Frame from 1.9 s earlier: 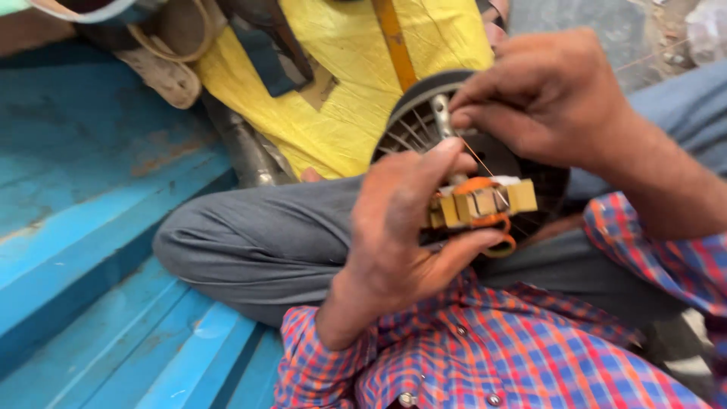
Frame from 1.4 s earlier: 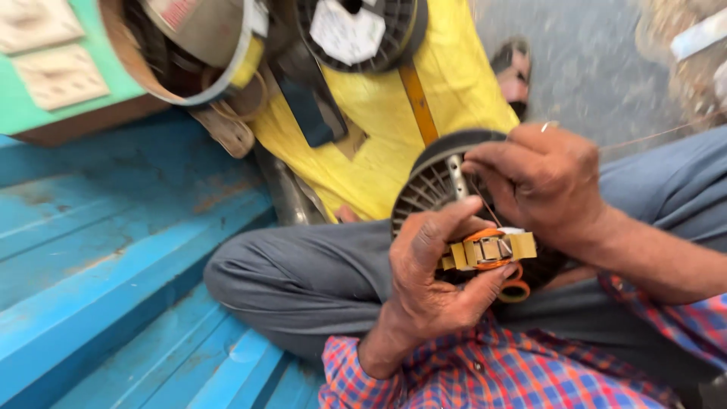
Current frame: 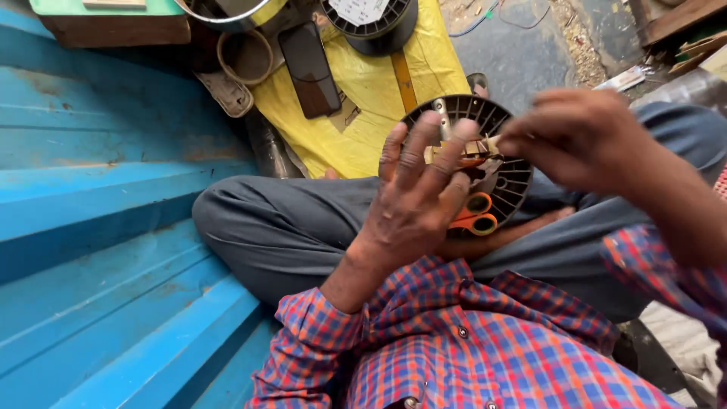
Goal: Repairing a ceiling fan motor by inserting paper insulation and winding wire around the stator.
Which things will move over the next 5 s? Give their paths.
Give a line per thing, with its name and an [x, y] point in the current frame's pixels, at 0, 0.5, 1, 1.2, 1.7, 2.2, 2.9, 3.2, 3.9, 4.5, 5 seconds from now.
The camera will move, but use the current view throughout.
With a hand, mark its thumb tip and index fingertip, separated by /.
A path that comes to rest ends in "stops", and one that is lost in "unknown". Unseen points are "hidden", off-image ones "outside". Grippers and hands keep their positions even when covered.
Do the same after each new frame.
fan motor stator with paper insulation: [468, 155] [460, 168] [460, 178] [454, 174] [456, 166] [464, 168] [458, 172] [435, 179] [467, 172] [456, 176] [467, 166]
left hand: [469, 189]/[467, 173] [450, 142]/[454, 132] [461, 132]/[448, 123] [444, 148]/[451, 142] [444, 153]/[451, 146] [449, 101]/[445, 94] [458, 116]/[444, 105] [457, 197]/[461, 174] [465, 196]/[458, 184] [468, 207]/[469, 186] [452, 160]/[458, 150]
right hand: [506, 149]/[506, 139] [502, 222]/[494, 217] [468, 108]/[477, 95] [512, 216]/[498, 217] [484, 167]/[496, 158] [467, 109]/[482, 103] [465, 123]/[470, 116] [500, 142]/[501, 135] [481, 127]/[488, 115] [509, 170]/[514, 157] [489, 211]/[484, 218]

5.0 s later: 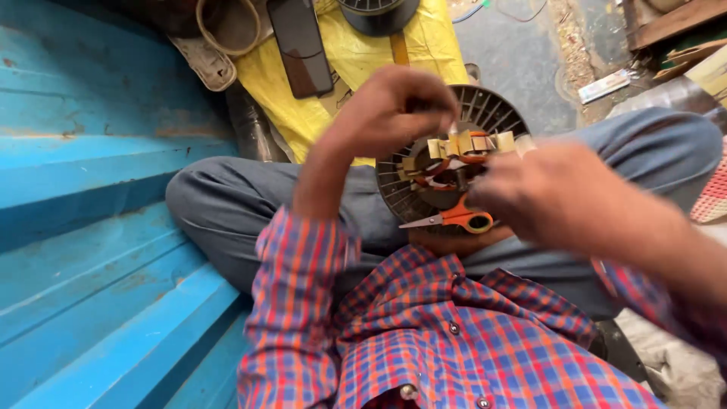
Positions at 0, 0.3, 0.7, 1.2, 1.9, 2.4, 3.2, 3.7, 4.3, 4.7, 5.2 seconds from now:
thin copper winding wire: hidden hidden hidden hidden hidden hidden hidden hidden hidden [475, 136] [470, 111]
left hand: [449, 143]/[454, 132] [469, 166]/[464, 159] [429, 128]/[432, 120] [474, 155]/[480, 144] [453, 83]/[452, 69] [458, 160]/[454, 159] [474, 74]/[451, 68] [474, 93]/[478, 87] [456, 179]/[474, 159] [461, 181]/[458, 169] [470, 164]/[465, 154]
right hand: [486, 198]/[482, 205] [471, 104]/[480, 101] [497, 204]/[483, 199] [462, 78]/[468, 67] [466, 34]/[478, 30] [460, 96]/[465, 87] [473, 77]/[477, 71] [467, 62]/[479, 56] [511, 176]/[509, 160] [489, 124]/[485, 116] [471, 100]/[474, 87]

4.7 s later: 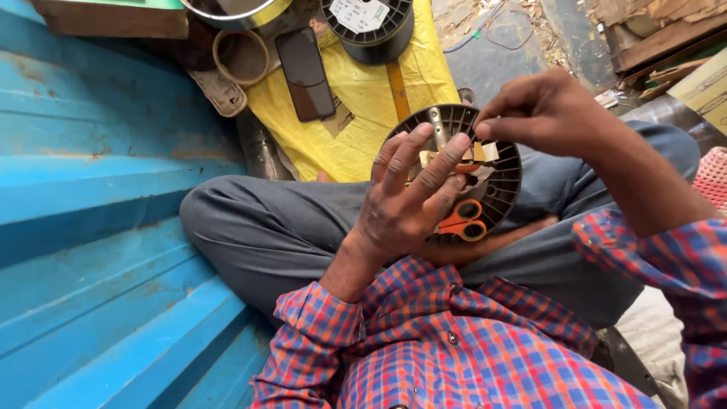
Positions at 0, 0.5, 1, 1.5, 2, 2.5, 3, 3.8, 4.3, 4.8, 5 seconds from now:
fan motor stator with paper insulation: [468, 159] [458, 152] [457, 149] [467, 155] [466, 134] [478, 134] [480, 136] [476, 132] [480, 134] [489, 137] [488, 141]
thin copper winding wire: [473, 145] [468, 121] [472, 123] [476, 125] [479, 103] hidden hidden hidden hidden hidden hidden
left hand: [459, 190]/[455, 178] [464, 174]/[459, 165] [462, 179]/[470, 174] [455, 174]/[461, 147] [473, 160]/[451, 87] [477, 165]/[467, 125] [464, 160]/[462, 125] [481, 159]/[482, 140] [464, 165]/[458, 130] [463, 158]/[472, 112] [465, 159]/[468, 116]
right hand: [486, 134]/[482, 126] [469, 110]/[472, 98] [511, 203]/[508, 188] [475, 106]/[477, 103] [506, 50]/[500, 75] [476, 153]/[468, 122] [472, 158]/[467, 122] [498, 147]/[466, 122] [468, 152]/[463, 125] [478, 150]/[473, 125] [477, 154]/[470, 131]

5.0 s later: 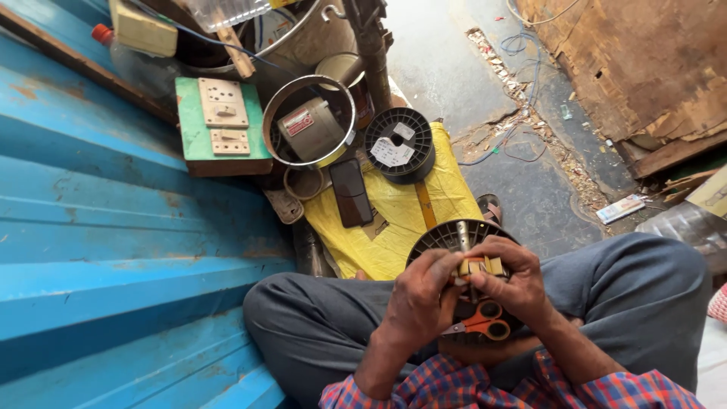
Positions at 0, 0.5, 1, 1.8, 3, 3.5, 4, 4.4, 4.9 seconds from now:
fan motor stator with paper insulation: [479, 269] [478, 268] [482, 266] [480, 274] [481, 267] [481, 268] [459, 278] [462, 283] [448, 289]
left hand: [461, 282]/[459, 252] [464, 291]/[460, 256] [466, 284]/[462, 256] [466, 288]/[463, 260] [465, 282]/[461, 251] [462, 282]/[460, 249] [458, 252]/[455, 232] [439, 279]/[450, 271] [450, 264]/[443, 258]
right hand: [472, 278]/[467, 258] [471, 277]/[467, 258] [476, 271]/[474, 259] [498, 261]/[479, 269] [497, 251]/[484, 260] [494, 253]/[485, 256] [485, 250]/[484, 240] [509, 348]/[485, 324] [474, 264]/[480, 264]

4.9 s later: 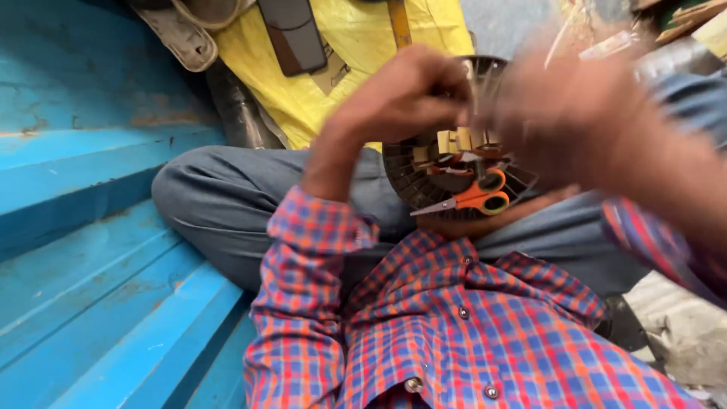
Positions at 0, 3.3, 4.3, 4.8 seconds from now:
fan motor stator with paper insulation: [466, 145] [492, 134] [491, 126] [465, 140]
left hand: [474, 109]/[462, 100] [507, 80]/[486, 81] [482, 121]/[491, 111] [463, 114]/[465, 102]
right hand: [514, 106]/[523, 105] [494, 89]/[506, 79] [543, 205]/[519, 193] [514, 158]/[516, 149]

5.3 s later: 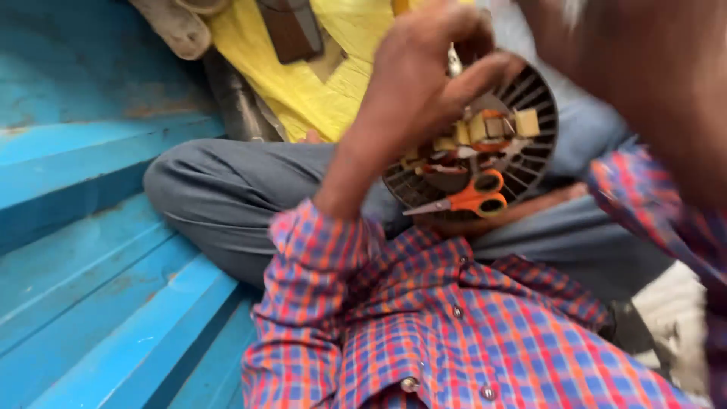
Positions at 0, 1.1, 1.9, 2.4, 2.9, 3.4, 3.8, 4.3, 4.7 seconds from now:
fan motor stator with paper insulation: [482, 132] [489, 125] [483, 134] [491, 117] [484, 120] [486, 122] [471, 124] [487, 119] [483, 132]
left hand: [495, 65]/[487, 60] [473, 108]/[475, 96] [492, 70]/[482, 63] [493, 90]/[489, 76] [487, 172]/[501, 153] [489, 61]/[480, 51] [488, 164]/[485, 141] [466, 107]/[474, 88] [500, 63]/[485, 48]

